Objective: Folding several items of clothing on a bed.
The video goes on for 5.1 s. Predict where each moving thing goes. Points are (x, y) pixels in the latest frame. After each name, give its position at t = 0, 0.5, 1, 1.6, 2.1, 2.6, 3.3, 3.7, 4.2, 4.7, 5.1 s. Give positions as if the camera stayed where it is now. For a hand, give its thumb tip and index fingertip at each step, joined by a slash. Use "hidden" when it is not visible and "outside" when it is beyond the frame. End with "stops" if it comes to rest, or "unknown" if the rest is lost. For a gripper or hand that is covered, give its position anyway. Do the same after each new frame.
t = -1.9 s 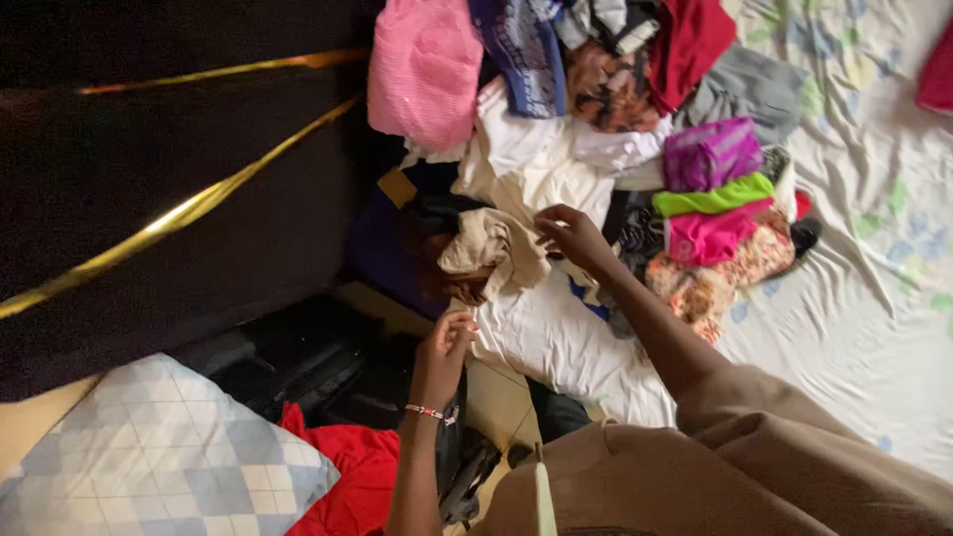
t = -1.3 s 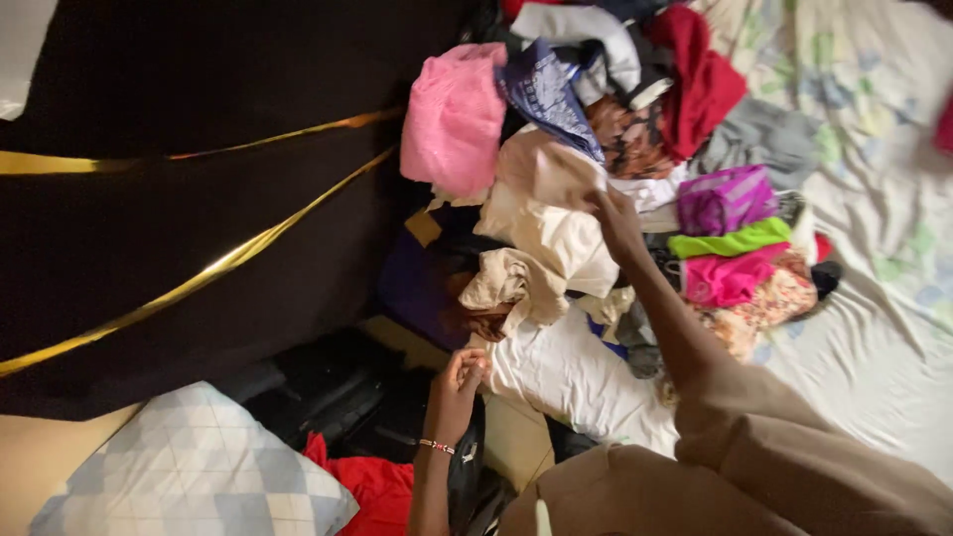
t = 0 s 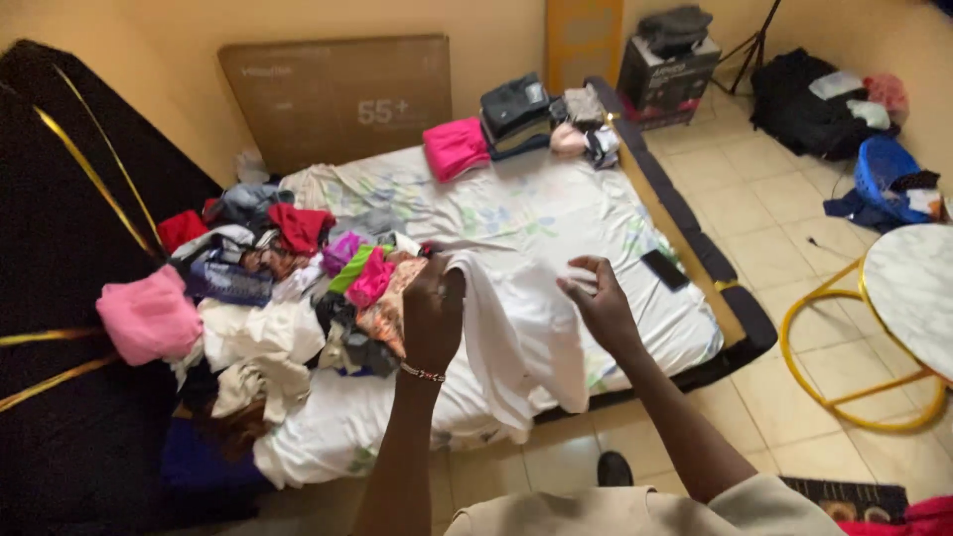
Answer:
white T-shirt with blue lettering: (521, 331) (638, 237) (616, 205) (578, 221) (596, 160) (603, 110) (590, 200) (566, 224) (541, 215) (531, 225) (547, 240)
left hand: (456, 266)/(459, 260) (617, 146)/(592, 142) (506, 137)/(496, 150) (452, 173)/(459, 183) (466, 128)/(469, 133) (468, 121)/(470, 115) (429, 206)/(431, 195) (415, 205)/(411, 197) (439, 211)/(437, 207) (470, 214)/(465, 215) (480, 328)/(469, 337)
right hand: (562, 282)/(574, 264) (643, 234)/(638, 231) (717, 155)/(714, 154) (724, 157)/(720, 155) (719, 75)/(720, 79) (722, 40)/(718, 39) (746, 116)/(741, 112) (684, 129)/(680, 127) (585, 150)/(587, 154) (567, 178)/(570, 181) (621, 266)/(629, 264)

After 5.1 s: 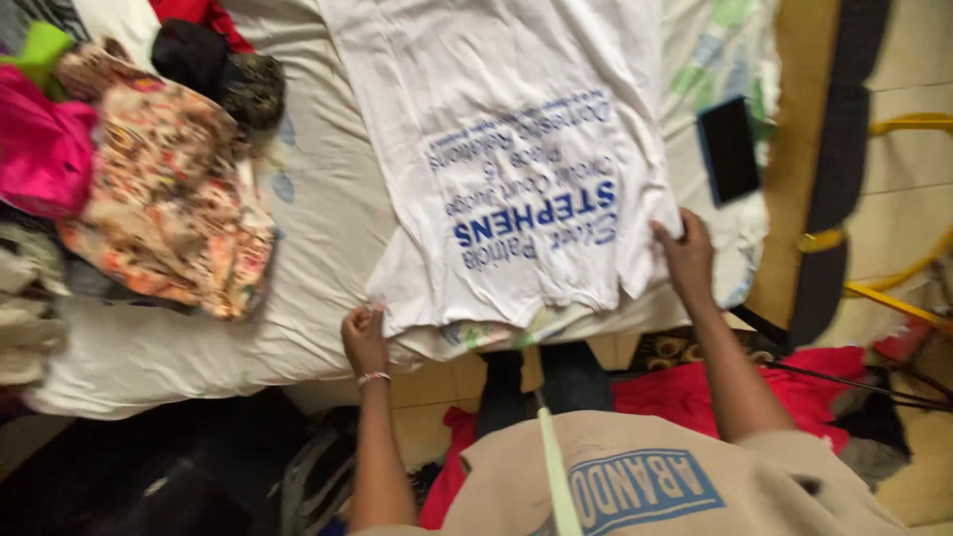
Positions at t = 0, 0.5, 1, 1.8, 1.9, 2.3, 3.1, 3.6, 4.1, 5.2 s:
white T-shirt with blue lettering: (514, 134) (480, 173) (529, 151) (521, 130) (529, 126) (543, 103) (454, 165) (369, 226) (387, 240) (417, 232)
left hand: (379, 305)/(362, 310) (359, 333)/(351, 348) (555, 205)/(544, 188) outside outside (609, 13)/(601, 25) (337, 380)/(357, 358) (331, 354)/(351, 336) (311, 300)/(319, 286) (339, 317)/(358, 287)
right hand: (653, 224)/(670, 211) (709, 191)/(715, 180) (713, 259)/(730, 234) (673, 184)/(677, 171) (680, 185)/(683, 171) (688, 206)/(694, 183) (493, 323)/(488, 307) (339, 371)/(324, 348) (358, 376)/(343, 358) (394, 300)/(379, 295)

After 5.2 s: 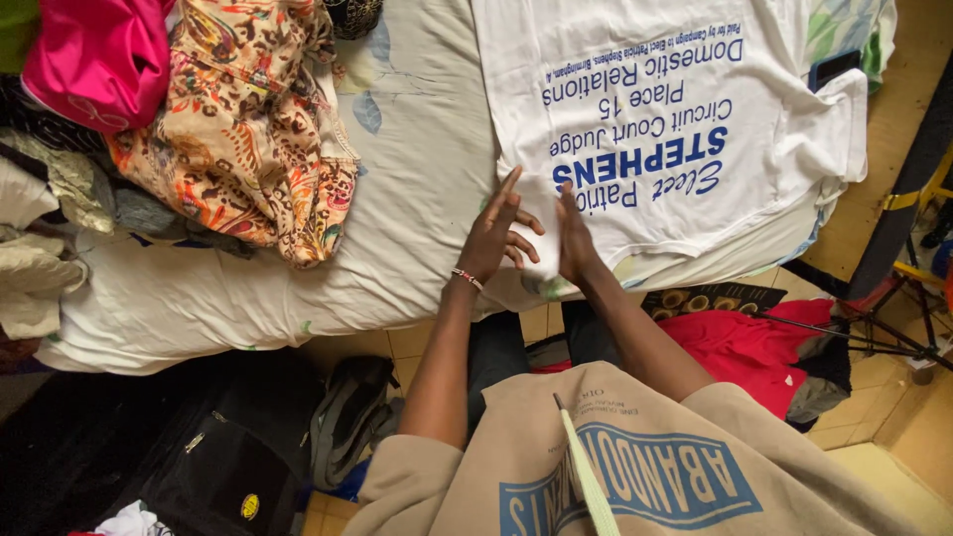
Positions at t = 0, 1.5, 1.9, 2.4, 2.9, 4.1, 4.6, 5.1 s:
white T-shirt with blue lettering: (640, 82) (644, 52) (677, 42) (698, 39) (700, 17) (614, 35) (592, 41) (601, 37)
left hand: (516, 194)/(521, 171) (730, 160)/(720, 163) (821, 97)/(801, 88) (842, 99)/(831, 100) (798, 107)/(802, 101) (551, 94)/(555, 92) outside outside
right hand: (557, 188)/(521, 194) (838, 195)/(825, 195) (843, 165)/(830, 185) (850, 173)/(827, 192) (819, 198)/(817, 169) (793, 49)/(776, 55) outside unknown

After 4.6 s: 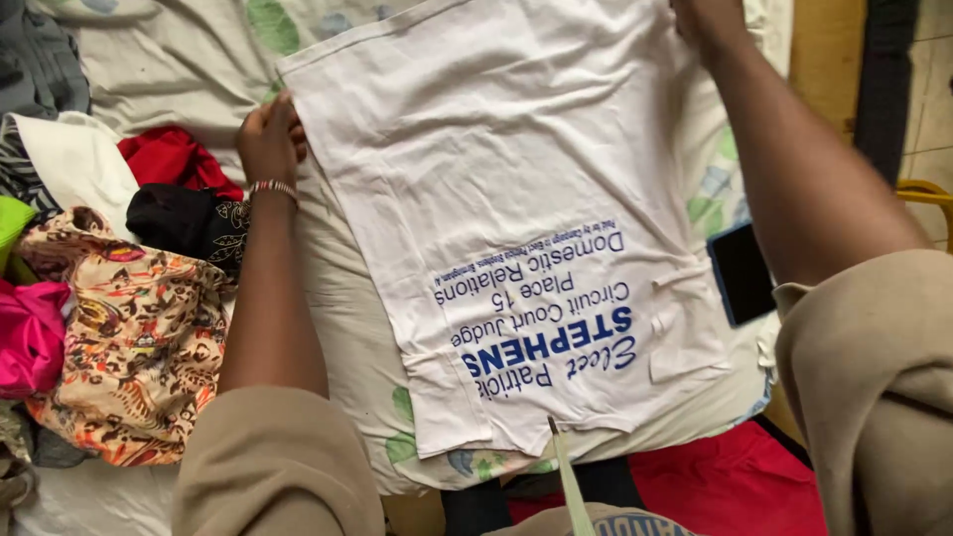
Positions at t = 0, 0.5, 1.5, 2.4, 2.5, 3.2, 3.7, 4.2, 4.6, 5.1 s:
white T-shirt with blue lettering: (514, 223) (518, 225) (528, 230) (472, 215) (475, 209) (459, 201) (512, 217) (507, 196) (502, 197) (464, 202)
left hand: (285, 103)/(293, 110) (271, 60)/(273, 49) (390, 196)/(380, 201) outside/(234, 17) outside/(248, 9) (369, 234)/(387, 246) (481, 256)/(482, 261) (641, 49)/(615, 27) outside outside/(455, 15)

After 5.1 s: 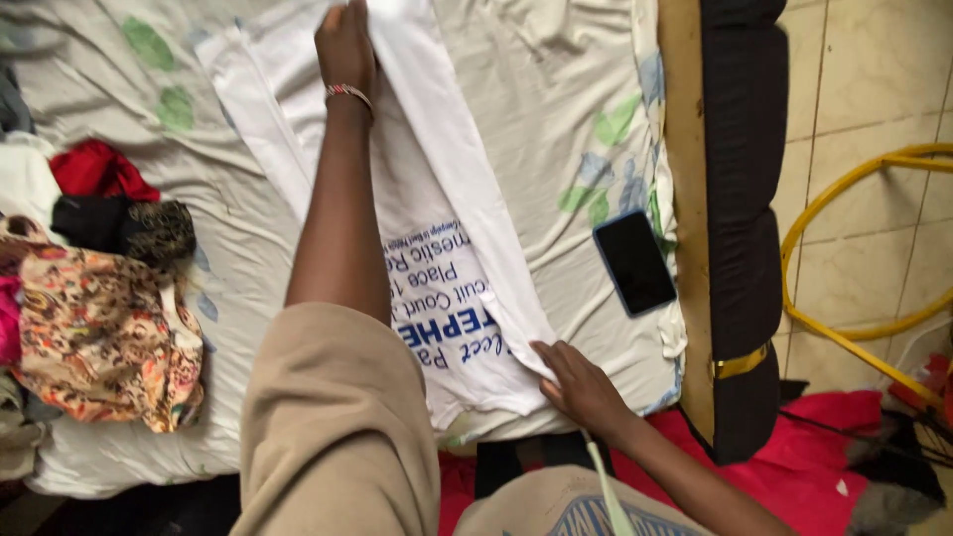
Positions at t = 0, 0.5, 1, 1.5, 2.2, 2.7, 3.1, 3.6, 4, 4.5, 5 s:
white T-shirt with blue lettering: (399, 208) (398, 205) (395, 198) (395, 198) (404, 180) (374, 160) (425, 256) (407, 303) (395, 304) (395, 304) (382, 312)
left hand: outside/(358, 32) (457, 285)/(458, 280) (460, 316)/(463, 316) (245, 224)/(247, 218) (156, 4)/(167, 7) (174, 87)/(178, 85) (338, 364)/(337, 343) (331, 417)/(337, 402) (355, 319)/(322, 289) (303, 312)/(305, 298) (281, 322)/(290, 299)
right hand: (541, 386)/(534, 341) (545, 361)/(547, 350) (549, 323)/(554, 313) (427, 78)/(431, 83) unknown

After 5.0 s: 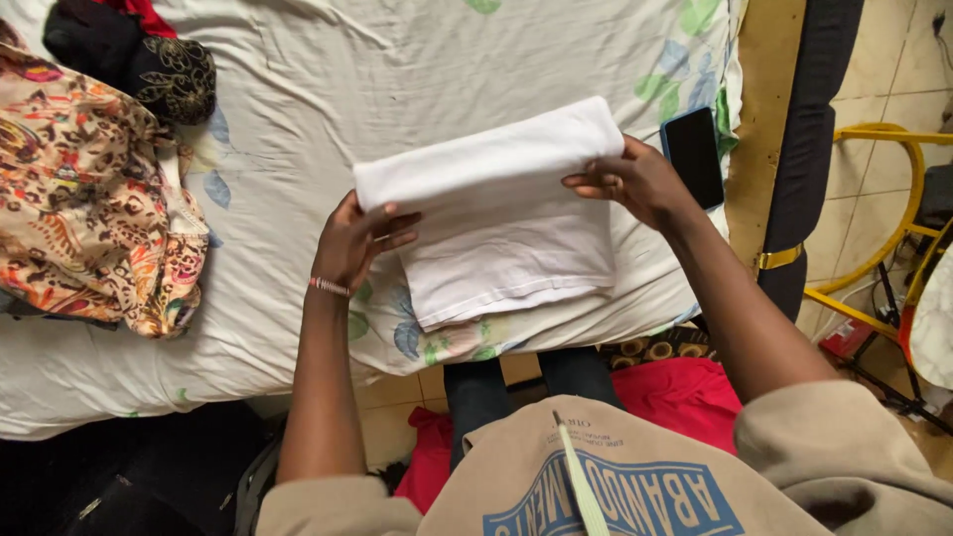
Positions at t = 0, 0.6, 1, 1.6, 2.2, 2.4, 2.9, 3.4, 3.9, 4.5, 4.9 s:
white T-shirt with blue lettering: (499, 205) (508, 267) (512, 272) (500, 279) (511, 278) (501, 278) (521, 386) outside outside outside outside
left hand: (395, 203)/(393, 188) (415, 329)/(427, 312) (414, 320)/(412, 309) (408, 276)/(394, 275) (446, 290)/(412, 262) (424, 291)/(401, 274) (422, 391)/(410, 352) outside outside outside outside
right hand: (592, 164)/(585, 151) (617, 288)/(604, 265) (622, 281)/(620, 261) (568, 246)/(572, 234) (590, 250)/(606, 217) (607, 257)/(612, 243) (633, 400)/(633, 374) outside outside outside outside

